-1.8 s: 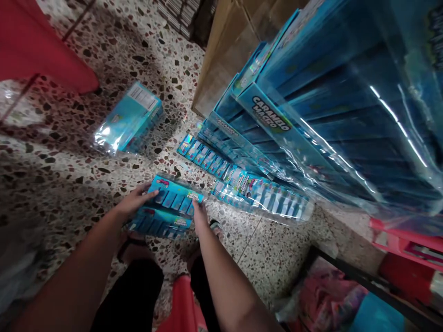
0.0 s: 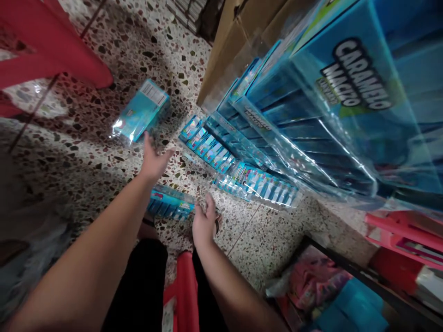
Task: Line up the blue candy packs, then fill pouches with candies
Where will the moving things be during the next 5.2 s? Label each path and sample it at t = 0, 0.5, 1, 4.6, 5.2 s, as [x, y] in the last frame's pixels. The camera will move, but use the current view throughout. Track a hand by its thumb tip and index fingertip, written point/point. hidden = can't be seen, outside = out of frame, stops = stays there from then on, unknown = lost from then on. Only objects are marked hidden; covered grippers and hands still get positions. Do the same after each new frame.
blue candy multipack: [141, 113] [141, 113] [141, 113] [173, 145] [213, 149]
left hand: [173, 151]/[144, 134] [155, 196]/[153, 192] [146, 188]/[146, 179] [189, 143]/[181, 155] [197, 117]/[180, 99]
right hand: [199, 200]/[209, 191] [187, 208]/[185, 209] [202, 214]/[204, 208] [218, 138]/[219, 132] [276, 195]/[254, 201]

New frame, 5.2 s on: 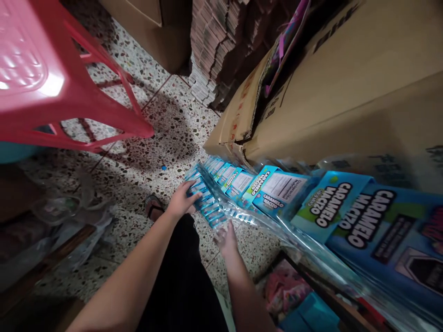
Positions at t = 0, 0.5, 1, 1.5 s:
left hand: [202, 195]/[197, 181] [194, 191]/[193, 187] [189, 195]/[185, 197] [190, 194]/[186, 196]
right hand: [231, 219]/[224, 219] [234, 220]/[227, 217] [235, 218]/[233, 214] [235, 220]/[237, 213]

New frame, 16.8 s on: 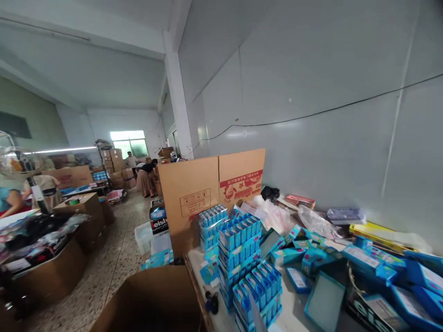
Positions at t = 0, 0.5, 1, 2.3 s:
white label sheet: hidden hidden [289, 269] outside

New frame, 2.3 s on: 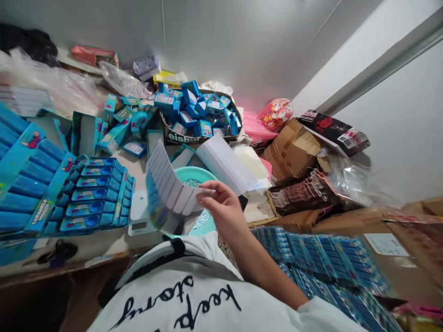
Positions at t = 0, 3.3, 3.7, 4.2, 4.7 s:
white label sheet: [170, 189] [141, 228] [140, 235] [70, 242] [169, 196]
right hand: [198, 197]/[202, 186] [154, 210]/[157, 205] [124, 216]/[119, 223] [112, 215]/[125, 221] [198, 175]/[199, 174]

